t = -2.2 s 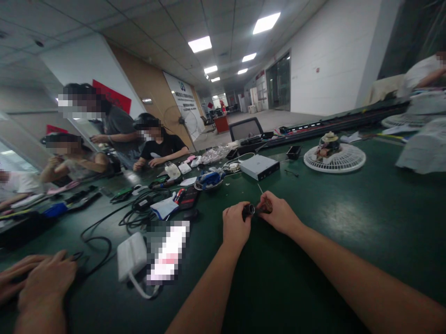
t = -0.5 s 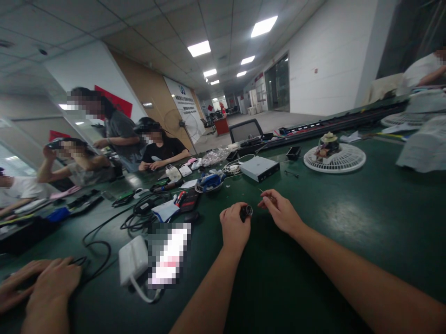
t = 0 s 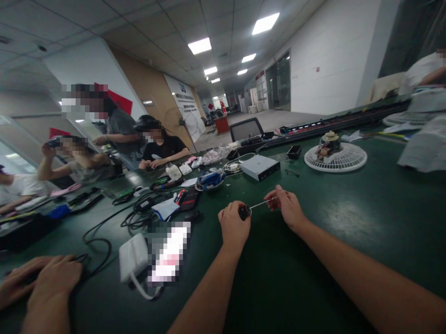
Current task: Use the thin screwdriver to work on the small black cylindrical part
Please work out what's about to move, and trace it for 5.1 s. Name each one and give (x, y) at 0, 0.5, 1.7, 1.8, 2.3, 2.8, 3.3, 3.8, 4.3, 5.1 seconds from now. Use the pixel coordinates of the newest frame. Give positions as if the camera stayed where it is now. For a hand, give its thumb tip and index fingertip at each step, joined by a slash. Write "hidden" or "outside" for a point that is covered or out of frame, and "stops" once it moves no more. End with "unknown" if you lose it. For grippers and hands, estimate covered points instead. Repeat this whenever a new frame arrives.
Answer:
small black cylindrical part: (243, 212) (244, 212) (245, 212) (244, 212) (241, 211) (248, 213) (250, 215) (252, 217) (246, 212) (246, 213)
small round metal cap: hidden hidden (258, 218) (258, 218) (259, 213) (259, 207) (257, 212) hidden hidden hidden
left hand: (247, 214)/(245, 208) (248, 214)/(246, 208) (248, 214)/(248, 207) (248, 214)/(247, 207) (244, 212)/(241, 204) (252, 216)/(251, 209) (253, 217)/(255, 210) (256, 218)/(260, 211) (248, 214)/(249, 207) (249, 214)/(249, 207)
right hand: (275, 185)/(266, 200) (266, 192)/(262, 203) (262, 196)/(262, 205) (259, 200)/(263, 207) (257, 223)/(260, 212) (262, 209)/(268, 199) (259, 214)/(265, 203) (259, 214)/(266, 203) (269, 190)/(262, 194) (268, 192)/(263, 203)

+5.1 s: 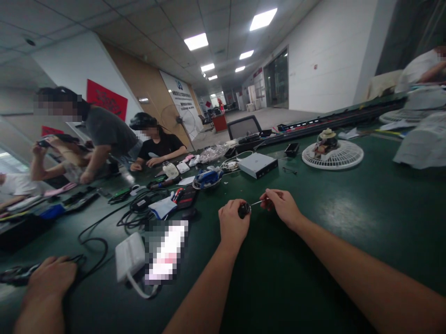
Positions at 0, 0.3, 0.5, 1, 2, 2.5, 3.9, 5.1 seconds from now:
right hand: (265, 189)/(261, 200) (264, 190)/(260, 201) (263, 190)/(261, 202) (262, 193)/(260, 204) (263, 193)/(261, 203) (261, 193)/(260, 205) (255, 211)/(259, 206) (264, 194)/(263, 201)

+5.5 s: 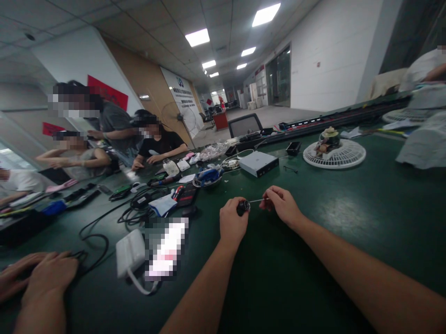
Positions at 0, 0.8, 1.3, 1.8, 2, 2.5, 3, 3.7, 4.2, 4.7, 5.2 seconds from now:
thin screwdriver with amber handle: (268, 199) (268, 198) (267, 201) (269, 196) (258, 203) (268, 193) (267, 194) (265, 196) (269, 193) (262, 200) (264, 207)
small black cylindrical part: (242, 208) (242, 208) (242, 208) (241, 208) (242, 208) (245, 208) (248, 209) (249, 213) (245, 207) (238, 209) (240, 210)
small round metal cap: hidden hidden hidden (255, 215) (254, 216) (257, 199) (255, 205) hidden hidden hidden hidden
left hand: (246, 210)/(246, 202) (247, 210)/(247, 202) (246, 211)/(247, 202) (244, 210)/(243, 201) (244, 211)/(243, 201) (247, 211)/(248, 201) (249, 212)/(251, 202) (252, 213)/(256, 207) (247, 210)/(248, 201) (238, 211)/(238, 205) (239, 211)/(241, 206)
right hand: (265, 191)/(264, 198) (265, 191)/(264, 198) (262, 193)/(262, 202) (262, 191)/(261, 200) (255, 220)/(257, 211) (258, 201)/(265, 199) (257, 206)/(264, 198) (256, 210)/(261, 203) (262, 192)/(258, 189) (261, 199)/(256, 198) (261, 205)/(258, 208)

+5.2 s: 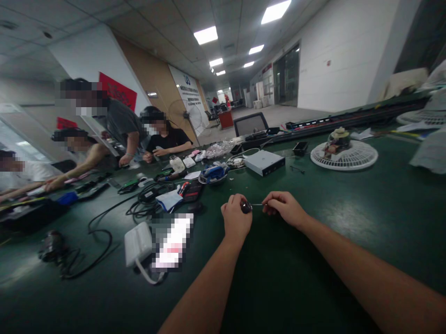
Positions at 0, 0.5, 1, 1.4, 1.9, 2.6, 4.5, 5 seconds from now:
thin screwdriver with amber handle: (270, 205) (271, 207) (271, 195) (263, 199) (261, 203) (270, 193) (269, 198) (267, 197)
small black cylindrical part: (245, 207) (250, 207) (246, 205) (247, 206) (246, 206) (255, 209) stops
left hand: (245, 208)/(247, 203) (247, 210)/(254, 202) (247, 208)/(250, 198) (249, 208)/(247, 197) (249, 208)/(243, 200) (259, 210)/(262, 202) unknown
right hand: (267, 203)/(264, 206) (271, 203)/(268, 208) (269, 192)/(269, 193) (259, 208)/(259, 205) (261, 219)/(259, 211) (263, 207)/(266, 198) (260, 211)/(266, 202) (260, 209)/(266, 200)

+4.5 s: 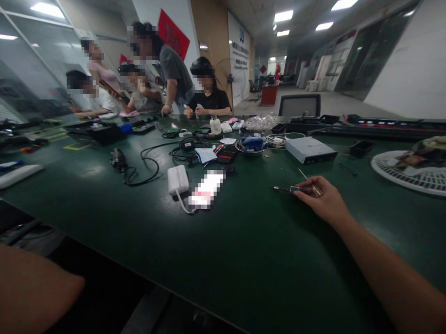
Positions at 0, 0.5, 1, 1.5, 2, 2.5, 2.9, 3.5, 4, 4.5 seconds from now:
thin screwdriver with amber handle: (311, 184) (310, 181) (313, 177) (303, 186) (305, 192) (304, 199) (306, 197) (306, 192) (303, 193) (306, 182)
small black cylindrical part: (288, 189) (288, 188) (290, 184) (285, 194) (270, 191) (270, 190) (270, 189) (272, 189) (271, 188) (271, 185)
small round metal cap: hidden hidden hidden hidden (272, 193) (275, 192) (276, 190) (278, 191) (278, 189) (285, 194)
right hand: (296, 192)/(304, 186) (297, 190)/(305, 185) (299, 189)/(306, 184) (291, 196)/(297, 190) (303, 190)/(302, 194) (299, 199)/(297, 200) (299, 196)/(298, 197) (300, 190)/(299, 193) (297, 191)/(295, 194) (305, 185)/(300, 181)

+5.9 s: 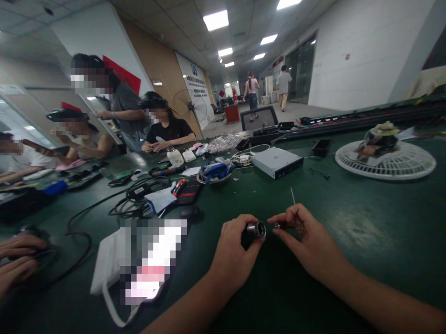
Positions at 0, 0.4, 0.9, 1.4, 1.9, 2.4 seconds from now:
thin screwdriver with amber handle: (298, 215) (296, 214) (297, 212) (289, 218) stops
small black cylindrical part: (254, 232) (256, 235) (257, 241) (266, 251) stops
small round metal cap: (276, 225) (269, 235) (268, 238) hidden hidden hidden
left hand: (259, 239)/(259, 226) (262, 243)/(264, 228) (264, 249)/(265, 234) (268, 254)/(280, 247) (269, 256)/(279, 248) (273, 261)/(280, 249)
right hand: (277, 229)/(288, 224) (274, 239)/(286, 227) (275, 239)/(284, 226) (273, 250)/(274, 228) stops

